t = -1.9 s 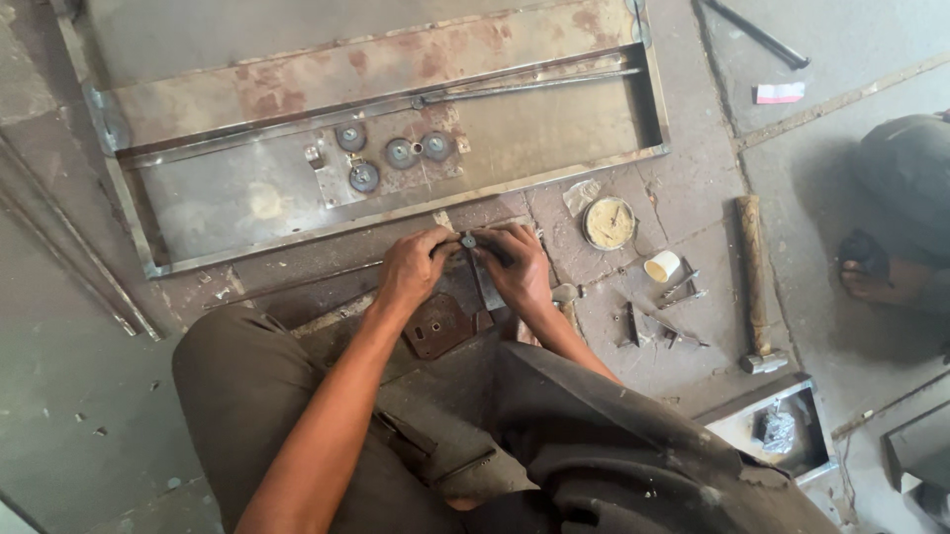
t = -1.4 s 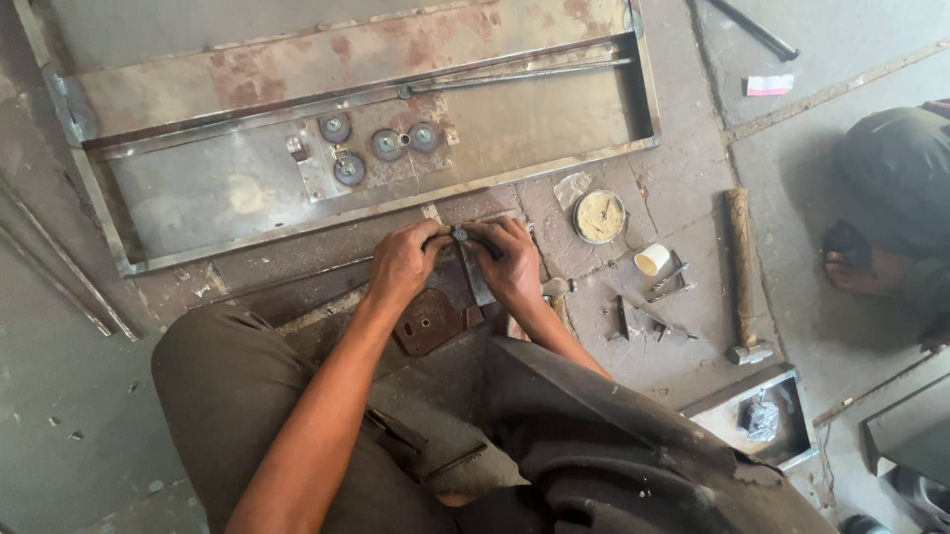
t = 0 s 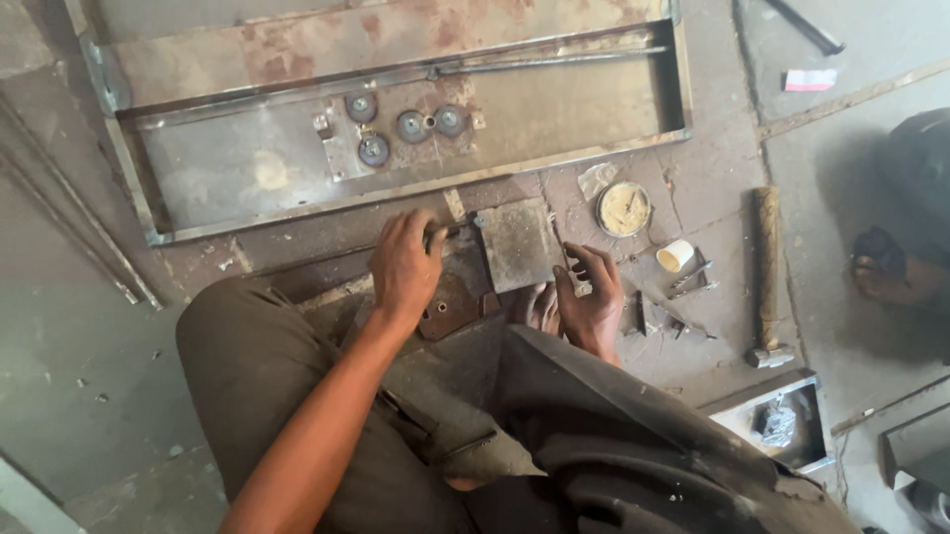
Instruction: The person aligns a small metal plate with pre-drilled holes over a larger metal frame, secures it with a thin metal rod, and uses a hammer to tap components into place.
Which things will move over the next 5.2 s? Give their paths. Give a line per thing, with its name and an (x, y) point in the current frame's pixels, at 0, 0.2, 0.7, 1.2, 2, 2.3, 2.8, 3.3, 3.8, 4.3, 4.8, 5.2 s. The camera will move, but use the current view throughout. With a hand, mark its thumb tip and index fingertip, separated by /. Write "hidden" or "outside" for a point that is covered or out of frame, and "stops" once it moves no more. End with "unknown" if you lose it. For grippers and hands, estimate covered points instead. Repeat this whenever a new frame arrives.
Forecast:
rusty slotted metal plate: (448, 309) (457, 309) (476, 213) (461, 191) (472, 199) (467, 194) (467, 190) (469, 192) (469, 190) (474, 195) (477, 197) (499, 211)
thin metal rod: (327, 257) (340, 256) (331, 259) (333, 251) (329, 253) (325, 246) (336, 249) (338, 251) (336, 251) (343, 253) (342, 254) (347, 265)
wooden-handled ball-peen hammer: (584, 303) (584, 303) (584, 303) (584, 303) (584, 320) (619, 311) (913, 396) (947, 347) (824, 253) (672, 256) (596, 259) (506, 333)
left hand: (442, 235)/(429, 222) (431, 283)/(425, 265) (410, 177)/(439, 200) (455, 200)/(439, 192) (468, 213)/(431, 188) (463, 206)/(418, 180) (465, 205)/(430, 185) (467, 204)/(428, 178) (468, 204)/(429, 182) (470, 208)/(432, 183) (472, 210)/(440, 189) (483, 221)/(462, 187)
right hand: (559, 272)/(569, 245) (511, 297)/(507, 272) (502, 224)/(501, 207) (477, 186)/(483, 168) (558, 334)/(584, 321) (595, 332)/(618, 310) (672, 293)/(660, 285) (710, 298)/(713, 277) (701, 276)/(712, 277) (620, 287)/(640, 290) (571, 289)/(591, 277) (540, 350)/(550, 313)

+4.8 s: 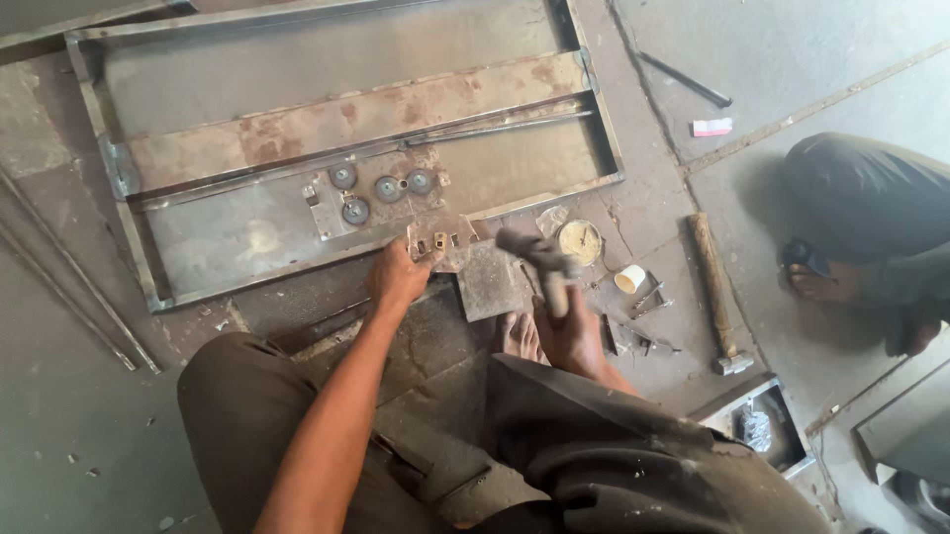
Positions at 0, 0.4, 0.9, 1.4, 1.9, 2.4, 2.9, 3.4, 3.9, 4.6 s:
rusty slotted metal plate: (441, 242) (458, 248) (614, 240) (657, 99) (633, 78) (612, 61) (539, 60) (475, 231) stops
thin metal rod: (330, 314) (336, 321) (441, 224) (530, 232) (447, 283) (547, 127) (585, 129) (626, 184) (584, 201) (584, 201)
thin metal rod: (499, 128) (499, 128) (499, 128) (499, 128) (499, 128) (499, 128) (499, 128) (466, 152) (405, 216) (301, 323)
wooden-handled ball-peen hammer: (552, 279) (483, 356) (493, 342) stops
left hand: (440, 255)/(410, 242) (449, 261)/(427, 235) (383, 236)/(359, 223) (490, 288)/(484, 309) (427, 236)/(424, 243) (424, 246)/(425, 233) (384, 177)/(379, 171) (369, 182)/(366, 168) unknown
right hand: (536, 309)/(552, 296) (517, 367)/(521, 333) (595, 234)/(606, 228) (671, 120)/(630, 103) (544, 288)/(544, 287) (581, 132)/(555, 114) (602, 140)/(590, 140) (575, 239)/(565, 222) (600, 437)/(596, 412) (615, 389)/(614, 374)

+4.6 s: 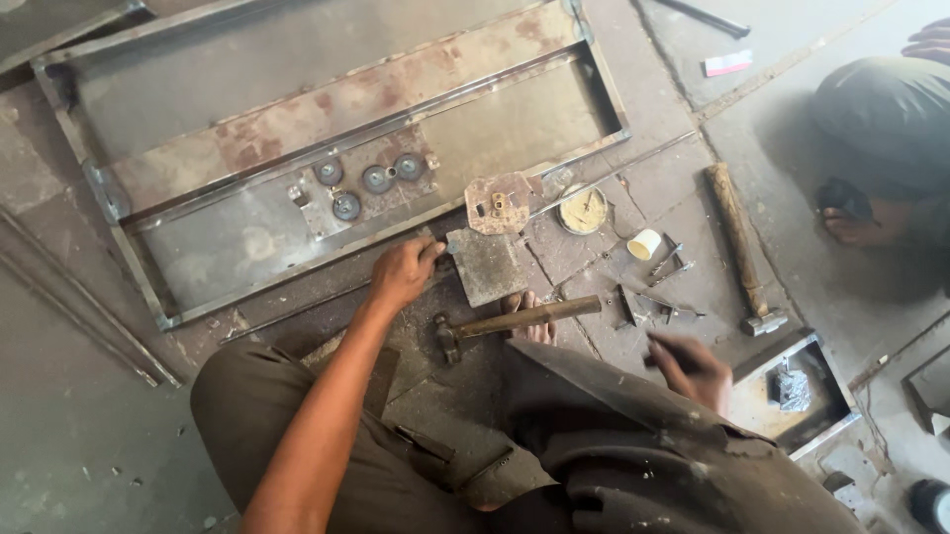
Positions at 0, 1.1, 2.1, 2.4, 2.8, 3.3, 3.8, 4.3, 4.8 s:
wooden-handled ball-peen hammer: (515, 322) (515, 322) (515, 322) (515, 322) (504, 318) (510, 283) (500, 273) stops
left hand: (442, 245)/(434, 250) (444, 252)/(435, 245) (447, 253)/(438, 247) (447, 252)/(438, 247) (448, 250)/(438, 246) (449, 250)/(443, 249) (451, 251)/(446, 246) (452, 250)/(451, 238) (449, 247)/(449, 238)
right hand: (644, 352)/(644, 337) (460, 253)/(458, 232) (461, 250)/(458, 236) (461, 249)/(458, 233) (518, 291)/(524, 277) (537, 340)/(532, 299) (525, 312)/(519, 271) (525, 312)/(520, 273) (527, 314)/(524, 278)

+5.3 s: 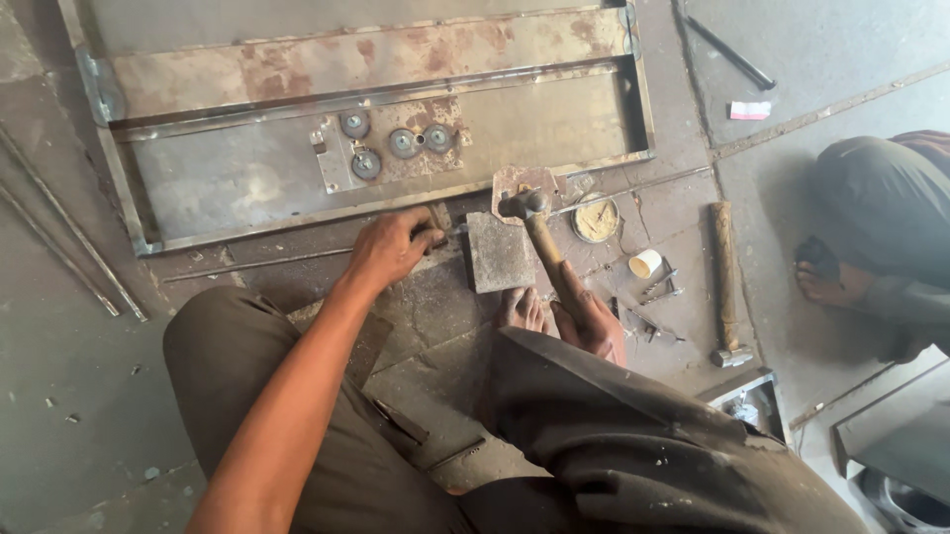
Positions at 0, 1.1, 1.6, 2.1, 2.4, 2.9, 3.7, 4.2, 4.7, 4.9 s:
rusty slotted metal plate: (522, 188) (522, 188) (522, 188) (522, 188) (533, 189) (460, 109) (448, 179) stops
thin metal rod: (634, 188) (634, 188) (634, 188) (634, 188) (638, 163) (609, 160) (578, 109) (559, 118) stops
wooden-handled ball-peen hammer: (554, 258) (507, 271) (515, 285) (466, 321) (470, 326) (470, 326) (470, 326) (470, 326) (509, 292) (587, 260)
left hand: (444, 235)/(432, 229) (442, 234)/(432, 228) (438, 230)/(429, 224) (472, 195)/(456, 172) (538, 167)/(536, 149) (424, 121)/(414, 114) (429, 185)/(391, 161) (432, 196)/(380, 171) stops
right hand: (554, 311)/(567, 266) (539, 317)/(545, 276) (537, 321)/(532, 294) (536, 335)/(526, 311) (599, 204)/(598, 177) (547, 129)/(552, 127) (535, 126)/(528, 120) (522, 285)/(523, 274) (533, 334)/(538, 305) (592, 301)/(614, 268)

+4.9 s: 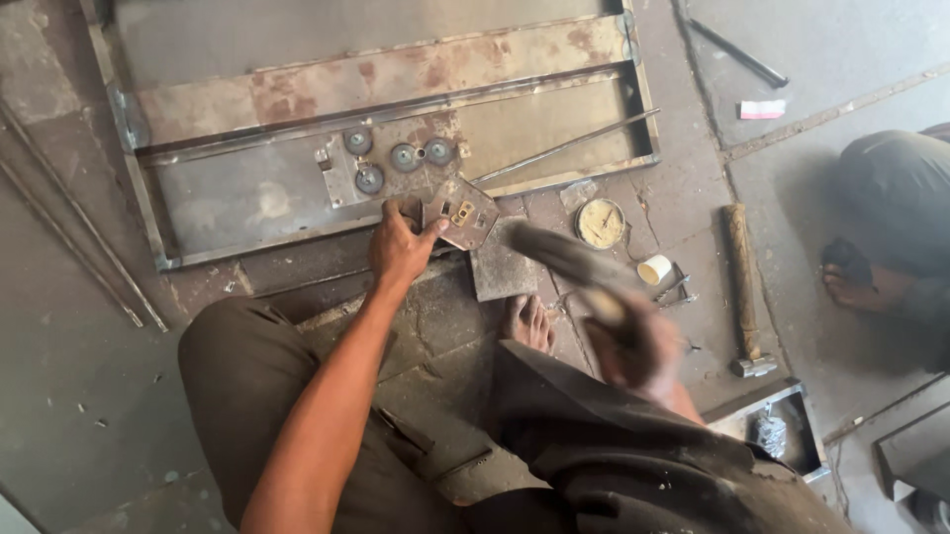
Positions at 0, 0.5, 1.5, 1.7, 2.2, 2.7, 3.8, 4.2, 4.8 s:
rusty slotted metal plate: (462, 214) (460, 210) (461, 217) (492, 209) (670, 406) hidden (409, 76) (396, 98) (414, 174)
thin metal rod: (566, 145) (564, 140) (558, 153) (554, 178) (530, 328) (529, 209) (648, 116) (589, 122) (519, 198)
thin metal rod: (338, 277) (338, 277) (303, 279) (234, 224) outside (500, 456) (167, 196) (191, 225) (258, 215)
wooden-handled ball-peen hammer: (589, 282) (591, 243) (359, 374) stops
left hand: (447, 226)/(398, 209) (443, 222)/(397, 205) (444, 223)/(396, 196) (479, 209)/(468, 173) (212, 339)/(177, 323) (404, 345)/(432, 315) (237, 162)/(234, 160) (235, 182)/(240, 180) (285, 188)/(308, 182)
right hand: (588, 324)/(607, 291) (589, 294)/(599, 288) (579, 349)/(616, 307) (549, 270)/(586, 202) (596, 286)/(589, 262) unknown

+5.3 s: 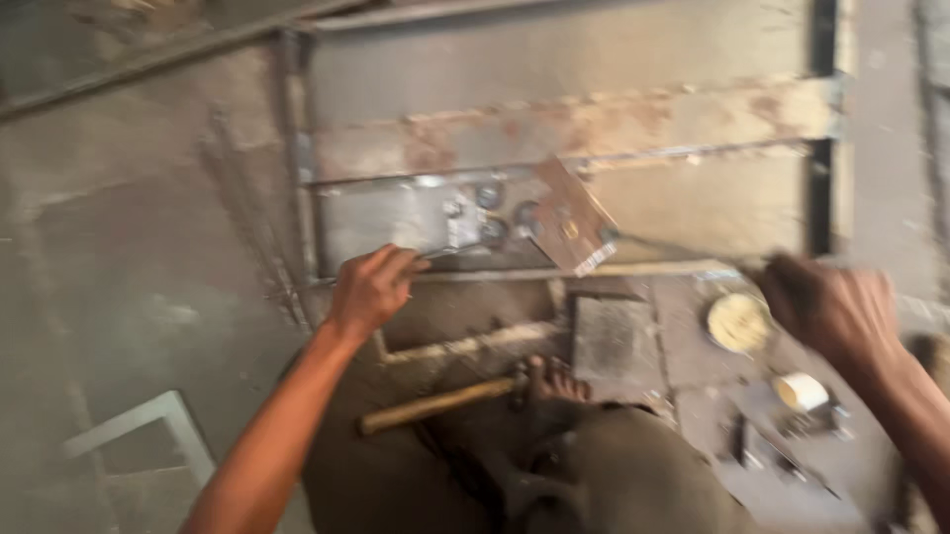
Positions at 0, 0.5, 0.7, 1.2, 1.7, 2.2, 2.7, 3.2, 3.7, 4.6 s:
rusty slotted metal plate: (572, 223) (594, 221) (568, 223) (561, 224) (561, 245) (553, 245) (545, 245) (542, 238) (544, 232) (535, 238)
thin metal rod: (764, 268) (737, 270) (734, 277) (729, 279) (713, 287) (742, 280) (712, 199) (738, 183) (781, 165) (734, 189)
thin metal rod: (408, 261) (428, 258) (423, 256) (419, 259) (416, 266) (404, 269) (406, 265) (403, 264) (407, 267) (406, 256)
left hand: (416, 279)/(433, 271) (450, 255)/(434, 255) (441, 254)/(421, 257) (433, 259)/(407, 267) (437, 266)/(422, 268) (534, 229)/(502, 186) (519, 222)/(510, 219) (518, 217)/(510, 215) (512, 215)/(500, 216) (512, 212)/(499, 211)
right hand: (740, 270)/(757, 272) (743, 301)/(756, 311) (756, 303)/(770, 317) (749, 299)/(765, 311) (719, 293)/(735, 300) (716, 278)/(738, 286) (694, 210)/(703, 203) (693, 199)/(708, 193) (696, 189)/(714, 183) (838, 159)/(806, 159)

